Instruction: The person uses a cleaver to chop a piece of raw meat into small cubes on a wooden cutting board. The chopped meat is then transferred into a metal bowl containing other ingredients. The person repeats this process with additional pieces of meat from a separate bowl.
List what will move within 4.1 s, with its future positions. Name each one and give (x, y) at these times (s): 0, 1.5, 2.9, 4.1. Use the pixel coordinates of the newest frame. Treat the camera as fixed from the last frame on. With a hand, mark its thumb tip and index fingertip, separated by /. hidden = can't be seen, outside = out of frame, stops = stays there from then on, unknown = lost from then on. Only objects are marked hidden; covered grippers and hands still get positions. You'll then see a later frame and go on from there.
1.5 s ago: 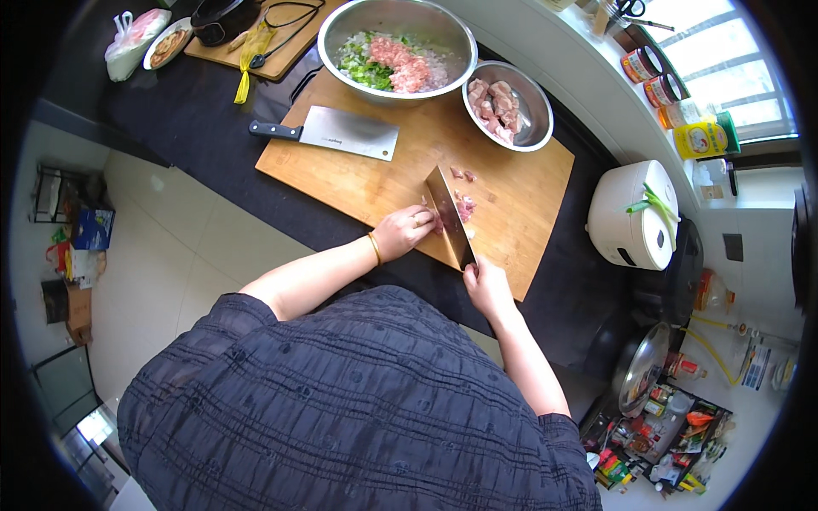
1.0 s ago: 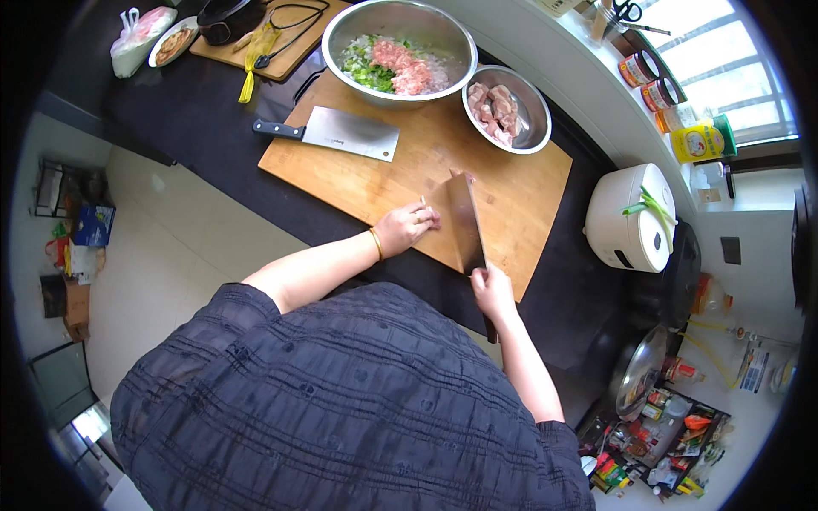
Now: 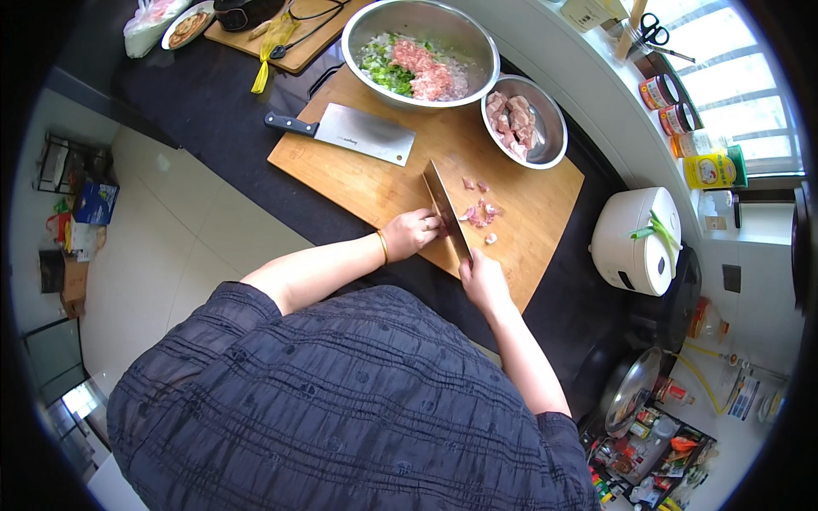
cleaver with dark wooden handle: (449, 211) (452, 229) (451, 212) (448, 218)
right hand: (464, 258)/(468, 260) (471, 281)/(475, 284) (464, 261)/(468, 262) (460, 268)/(464, 273)

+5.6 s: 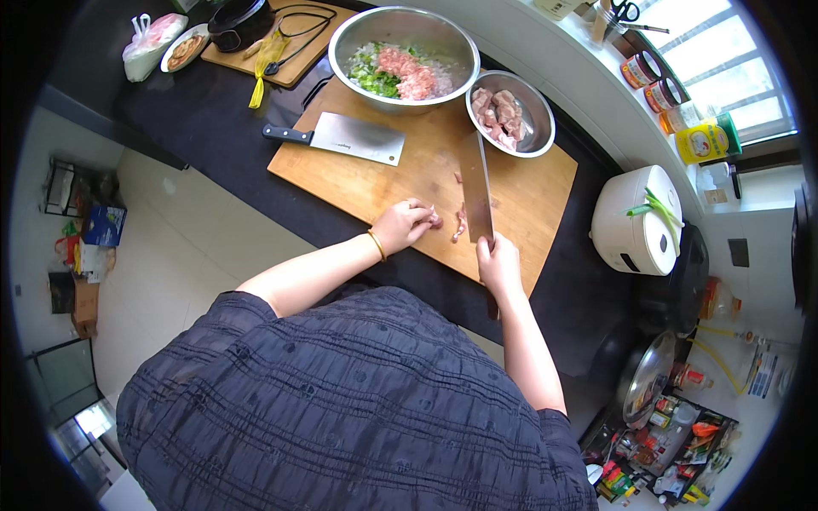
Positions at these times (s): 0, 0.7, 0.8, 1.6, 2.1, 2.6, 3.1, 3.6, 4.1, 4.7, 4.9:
cleaver with dark wooden handle: (477, 188) (444, 199) (440, 186) (474, 210) (448, 217) (435, 194) (444, 219) (441, 207) (446, 223) (470, 188) (456, 210)
right hand: (480, 239)/(481, 244) (455, 243)/(459, 245) (452, 234)/(455, 236) (473, 261)/(474, 267) (461, 267)/(464, 270) (451, 245)/(456, 249) (462, 266)/(467, 271) (457, 253)/(461, 257) (458, 268)/(463, 273) (472, 243)/(472, 247) (467, 260)/(468, 265)

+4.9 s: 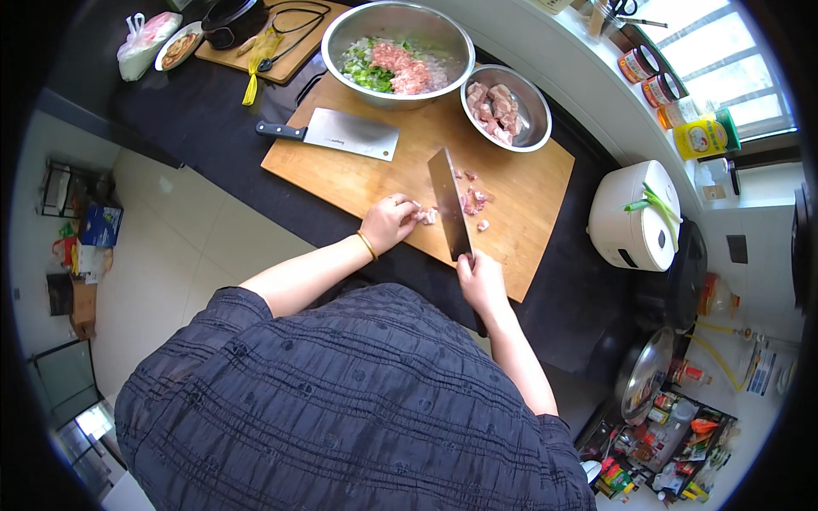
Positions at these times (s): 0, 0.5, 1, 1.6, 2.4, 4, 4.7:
cleaver with dark wooden handle: (450, 204) (431, 210) (433, 207) (436, 225) (461, 209) (452, 196) (428, 201)
piece of raw meat: (426, 216) (421, 215) (422, 214) (422, 216) (442, 206) (427, 196) (412, 199)
left hand: (415, 220)/(416, 212) (421, 223)/(419, 217) (420, 222)/(418, 214) (418, 219)/(414, 212) (438, 205)/(436, 198) (426, 197)/(423, 186) (412, 203)/(404, 200)
right hand: (462, 255)/(463, 260) (446, 260)/(449, 264) (445, 254)/(450, 259) (451, 270)/(457, 274) (469, 259)/(469, 265) (458, 247)/(458, 253) (442, 249)/(446, 254)

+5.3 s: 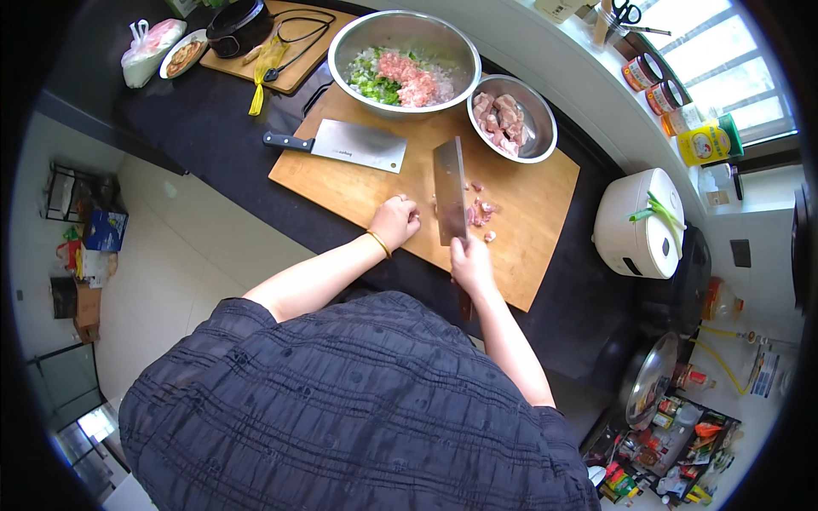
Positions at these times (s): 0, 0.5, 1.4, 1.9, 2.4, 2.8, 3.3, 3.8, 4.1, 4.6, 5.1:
cleaver with dark wooden handle: (450, 192) (460, 205) (456, 201) (434, 194) (439, 194) (467, 206) (429, 239) (517, 202) (536, 220) (529, 227) (504, 226)
piece of raw meat: (417, 213) (436, 207) (430, 203) (426, 206) (426, 208) (413, 217) hidden hidden hidden hidden hidden
chunk of raw meat: hidden hidden hidden hidden hidden hidden hidden hidden (484, 116) (480, 114) (480, 166)
left hand: (417, 218)/(413, 215) (436, 208)/(432, 205) (425, 207)/(418, 208) (427, 210)/(418, 211) (426, 214)/(418, 212) (407, 211)/(402, 201) (383, 193)/(384, 191) (441, 182)/(440, 167) (477, 190)/(476, 185) (492, 121)/(488, 115) (478, 159)/(476, 152)
right hand: (453, 240)/(454, 245) (468, 256)/(469, 262) (463, 251)/(466, 252) (447, 240)/(453, 240) (450, 242)/(455, 242) (478, 258)/(477, 264) (454, 283)/(459, 286) (519, 258)/(516, 260) (530, 272)/(526, 277) (525, 278)/(520, 279) (508, 278)/(504, 284)

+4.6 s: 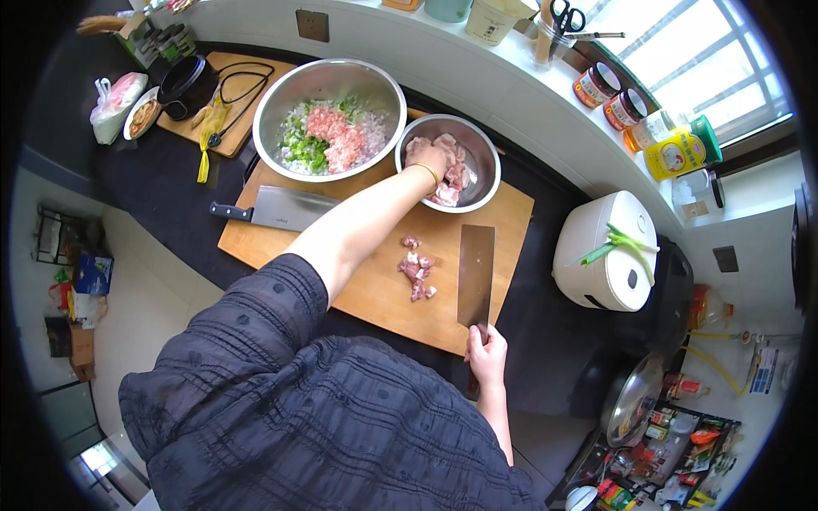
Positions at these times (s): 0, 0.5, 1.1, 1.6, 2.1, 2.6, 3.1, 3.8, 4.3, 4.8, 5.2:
cleaver with dark wooden handle: (476, 275) (449, 277) (410, 281) (419, 277) (408, 284) (404, 281) (401, 283) (378, 239) (409, 245) (411, 286) (403, 275)
chunk of raw meat: (423, 156) (414, 220) (380, 282) stops
left hand: (437, 162)/(434, 154) (412, 213)/(412, 204) (382, 283)/(382, 270) (378, 288)/(380, 276) (381, 292)/(385, 281) (381, 287)/(381, 278) (378, 289)/(379, 282) stops
right hand: (473, 328)/(469, 329) (454, 329)/(452, 335) (425, 327)/(430, 332) (426, 325)/(429, 328) (422, 330)/(428, 336) (422, 330)/(428, 336) (423, 329)/(429, 333) (399, 287)/(406, 286) (422, 293)/(425, 295) (432, 332)/(438, 332) (423, 319)/(430, 322)

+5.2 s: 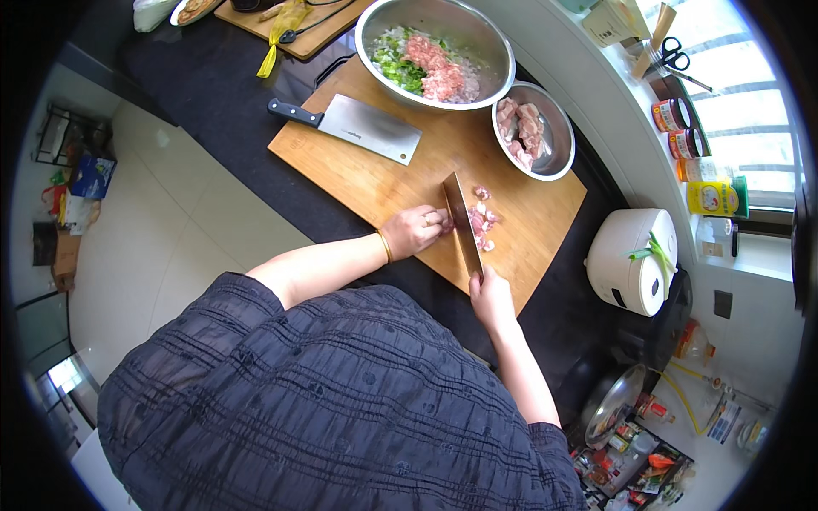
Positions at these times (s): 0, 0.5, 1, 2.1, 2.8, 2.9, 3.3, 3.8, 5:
cleaver with dark wooden handle: (463, 224) (484, 208) (463, 236) (475, 225) (461, 198) (456, 181) (485, 197) (470, 207) (454, 218)
left hand: (439, 232)/(442, 228) (439, 231)/(443, 226) (440, 233)/(447, 226) (452, 221)/(451, 218) (445, 221)/(446, 217) (446, 221)/(447, 216) (442, 221)/(442, 216) (435, 229)/(439, 223) (437, 237)/(443, 230)
right hand: (474, 272)/(479, 276) (481, 255)/(483, 260) (475, 285)/(480, 292) (480, 275)/(482, 282) (463, 245)/(469, 243) (459, 231)/(467, 230) (481, 243)/(480, 247) (471, 253)/(473, 255) (463, 267)/(468, 272)

